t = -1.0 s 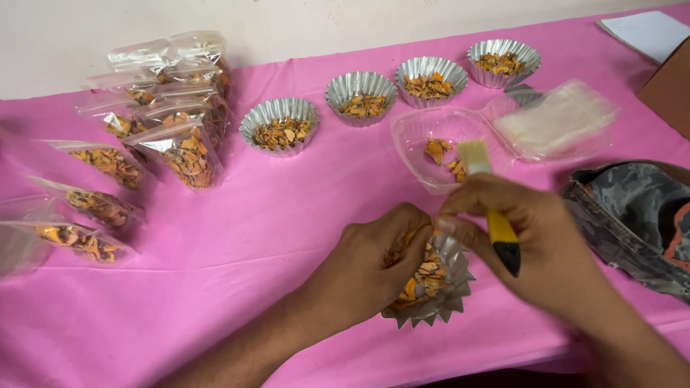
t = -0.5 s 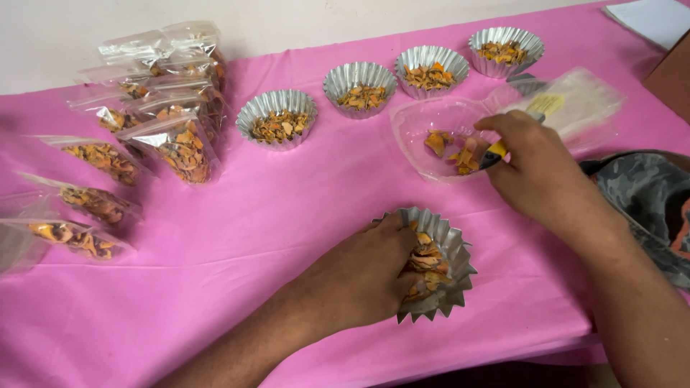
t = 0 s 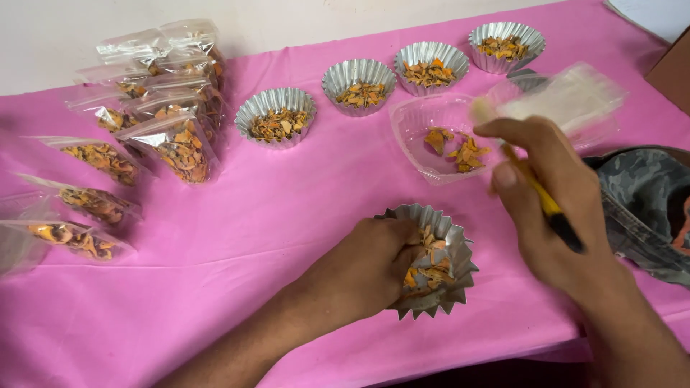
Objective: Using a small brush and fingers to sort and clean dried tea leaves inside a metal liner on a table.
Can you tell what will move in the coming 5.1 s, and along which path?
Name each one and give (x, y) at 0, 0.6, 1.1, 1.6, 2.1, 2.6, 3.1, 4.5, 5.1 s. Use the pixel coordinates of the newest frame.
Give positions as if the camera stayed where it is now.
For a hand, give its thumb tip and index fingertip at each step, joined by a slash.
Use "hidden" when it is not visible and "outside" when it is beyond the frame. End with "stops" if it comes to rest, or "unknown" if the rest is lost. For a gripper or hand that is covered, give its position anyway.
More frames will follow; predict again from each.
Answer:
yellow-handled paintbrush: (526, 175) (558, 278) (548, 293) (521, 257) (491, 262) (491, 264) (553, 277) (498, 98) (511, 219)
dried orange-brown leaf piece: hidden (423, 226) (418, 221) (434, 238) (438, 244) (439, 245) (421, 215) hidden hidden
left hand: (412, 253)/(401, 278) (414, 223)/(414, 238) (411, 213)/(407, 234) (427, 230)/(422, 249) (436, 241)/(446, 263) (439, 236)/(462, 250) (416, 215)/(433, 233) (404, 267)/(404, 278) (395, 288)/(414, 242)
right hand: (499, 169)/(478, 145) (606, 270)/(527, 249) (556, 279)/(496, 267) (518, 228)/(503, 203) (447, 252)/(454, 246) (445, 251)/(447, 245) (518, 281)/(498, 244) (474, 115)/(471, 109) (482, 220)/(462, 211)

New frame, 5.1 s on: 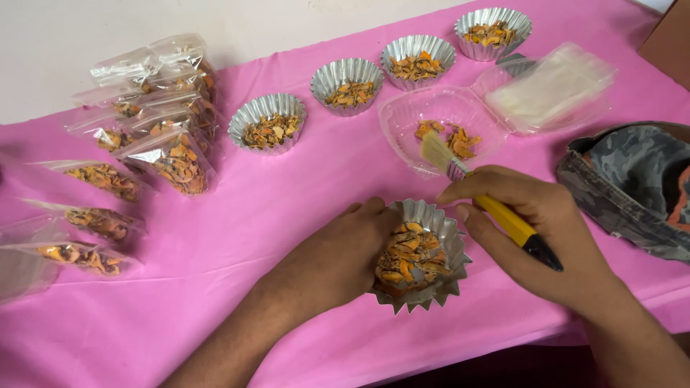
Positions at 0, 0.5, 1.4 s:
yellow-handled paintbrush: (491, 205) (492, 225) (468, 222)
left hand: (388, 281)/(404, 235) (388, 272)/(415, 257) (412, 235)/(422, 247)
right hand: (462, 208)/(442, 201) (462, 230)/(441, 221) (423, 230)/(423, 243)

